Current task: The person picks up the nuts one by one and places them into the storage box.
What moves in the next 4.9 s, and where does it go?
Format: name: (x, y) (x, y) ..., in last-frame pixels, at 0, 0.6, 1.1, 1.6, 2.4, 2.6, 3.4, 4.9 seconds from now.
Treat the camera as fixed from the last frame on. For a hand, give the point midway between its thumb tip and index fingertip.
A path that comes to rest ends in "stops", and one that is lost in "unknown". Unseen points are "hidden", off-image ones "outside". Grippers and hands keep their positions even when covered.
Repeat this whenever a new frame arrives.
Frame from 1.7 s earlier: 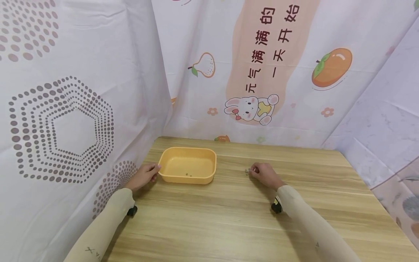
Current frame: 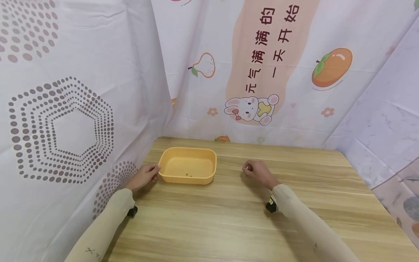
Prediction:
small metal nut: (244, 169) (240, 168) (237, 168) (234, 168) (229, 168) (228, 167) (222, 167) (215, 169)
right hand: (242, 171) (239, 169) (236, 169) (233, 169) (228, 169) (226, 169) (221, 169) (214, 172)

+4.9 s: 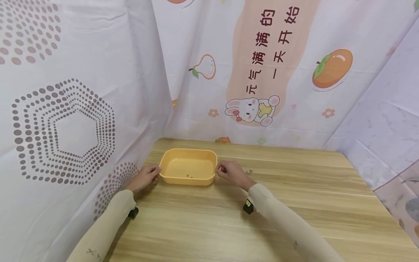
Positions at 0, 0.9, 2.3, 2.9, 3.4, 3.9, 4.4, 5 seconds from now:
small metal nut: (216, 170) (214, 170) (192, 175) stops
right hand: (215, 173) (213, 173) (238, 171) (249, 171) (251, 172) stops

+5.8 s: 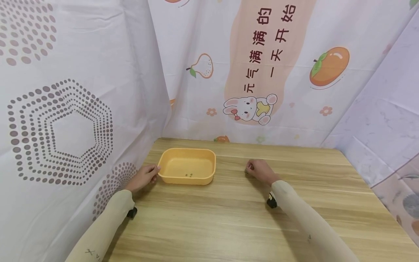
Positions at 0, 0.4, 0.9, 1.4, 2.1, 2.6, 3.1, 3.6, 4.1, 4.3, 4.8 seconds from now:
small metal nut: (247, 170) (244, 168) (239, 167) (235, 166) (230, 166) (225, 165) (221, 165) (216, 166) stops
right hand: (246, 170) (244, 169) (238, 168) (234, 168) (229, 167) (225, 167) (220, 166) (215, 168) stops

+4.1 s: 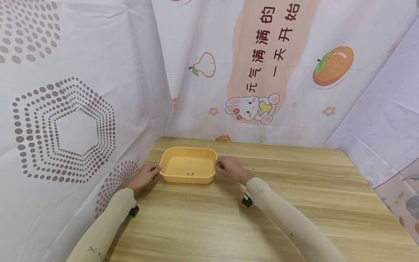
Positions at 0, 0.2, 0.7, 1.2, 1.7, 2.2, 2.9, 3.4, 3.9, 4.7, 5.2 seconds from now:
small metal nut: (215, 166) (214, 166) (215, 166) (193, 175) stops

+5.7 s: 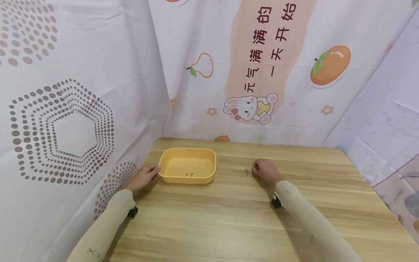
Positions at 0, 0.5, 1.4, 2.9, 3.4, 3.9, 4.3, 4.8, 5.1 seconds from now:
small metal nut: (253, 170) (250, 169) (245, 166) (232, 167) (226, 166) (221, 166) (218, 167) (215, 166) (213, 167)
right hand: (253, 170) (250, 169) (245, 168) (231, 167) (225, 167) (220, 167) (217, 167) (214, 169) (212, 170)

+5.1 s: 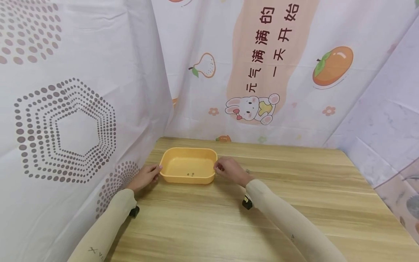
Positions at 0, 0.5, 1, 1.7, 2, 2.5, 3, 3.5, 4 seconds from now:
small metal nut: (215, 167) (192, 175) stops

